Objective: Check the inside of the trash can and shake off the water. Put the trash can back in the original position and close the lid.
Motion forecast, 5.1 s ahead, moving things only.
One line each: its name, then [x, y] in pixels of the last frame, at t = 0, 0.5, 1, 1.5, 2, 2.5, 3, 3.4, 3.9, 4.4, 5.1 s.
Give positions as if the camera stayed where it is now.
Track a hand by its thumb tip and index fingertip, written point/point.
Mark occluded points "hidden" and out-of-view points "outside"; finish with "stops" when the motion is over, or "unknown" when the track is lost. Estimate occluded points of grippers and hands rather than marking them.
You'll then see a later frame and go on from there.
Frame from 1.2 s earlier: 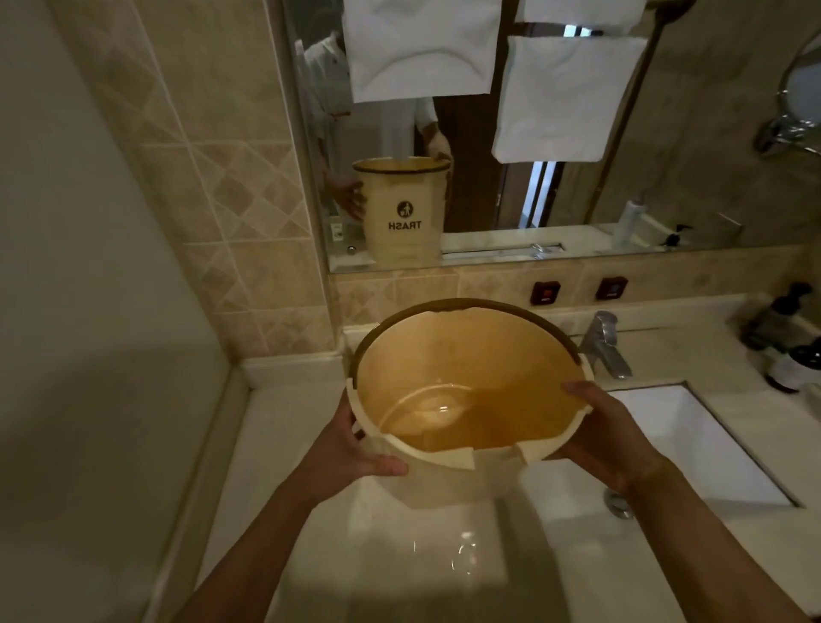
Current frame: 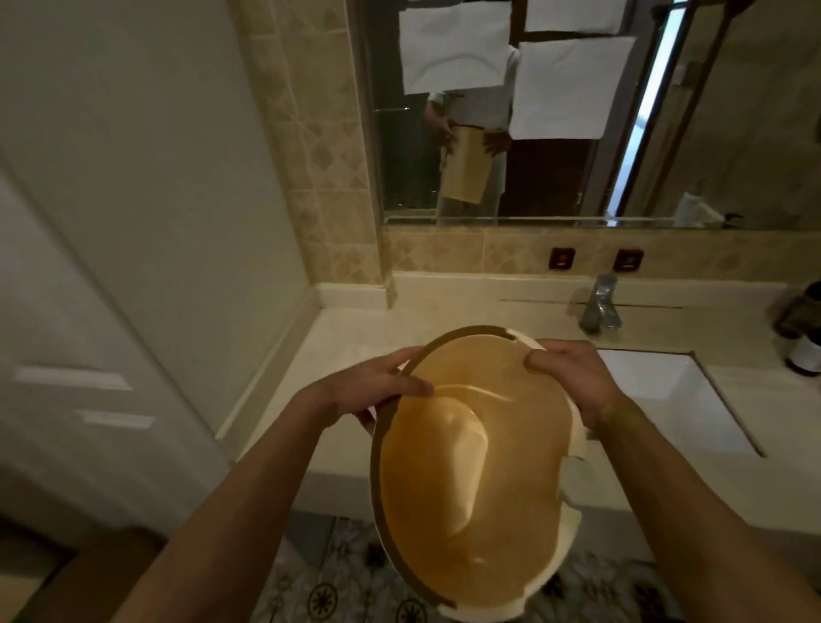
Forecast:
cream inner trash bucket: [475, 469] [332, 441] [294, 473] [264, 546] outside outside outside outside outside outside outside
brown oval trash can lid: [96, 578] [96, 578] [96, 578] [96, 578] hidden hidden hidden hidden hidden hidden [68, 586]
left hand: [431, 384]/[433, 350] [264, 479]/[269, 449] [252, 552]/[217, 504] [126, 583]/[159, 511] outside outside outside outside outside outside [32, 610]/outside
right hand: [526, 361]/[515, 350] [403, 451]/[427, 386] [367, 541]/[387, 489] [369, 549]/[399, 490] outside outside outside outside outside outside outside

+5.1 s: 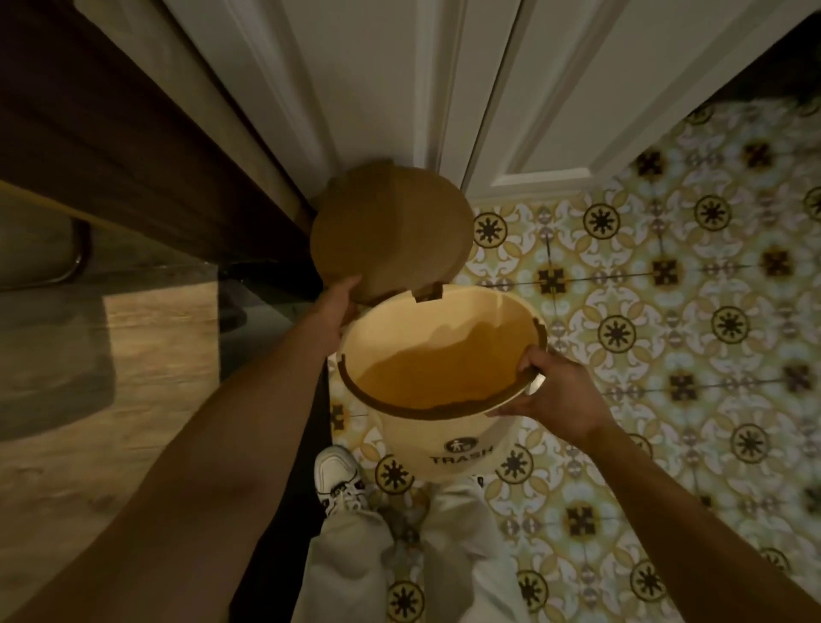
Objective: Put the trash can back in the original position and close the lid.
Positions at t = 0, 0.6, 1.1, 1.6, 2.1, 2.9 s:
cream inner trash bucket: [444, 375] [452, 377] [386, 237] [389, 225] [394, 244] hidden
brown oval trash can lid: [391, 231] [382, 196] [371, 111] [377, 138] [382, 131] [388, 238]
left hand: [362, 269]/[362, 292] [314, 237]/[296, 207] [300, 140]/[279, 93] [292, 171]/[295, 125] [295, 180]/[295, 124] [361, 307]/[343, 281]
right hand: [493, 418]/[523, 378] [502, 431]/[533, 384] [432, 308]/[468, 279] [424, 282]/[446, 263] [428, 297]/[449, 275] [467, 304]/[477, 279]

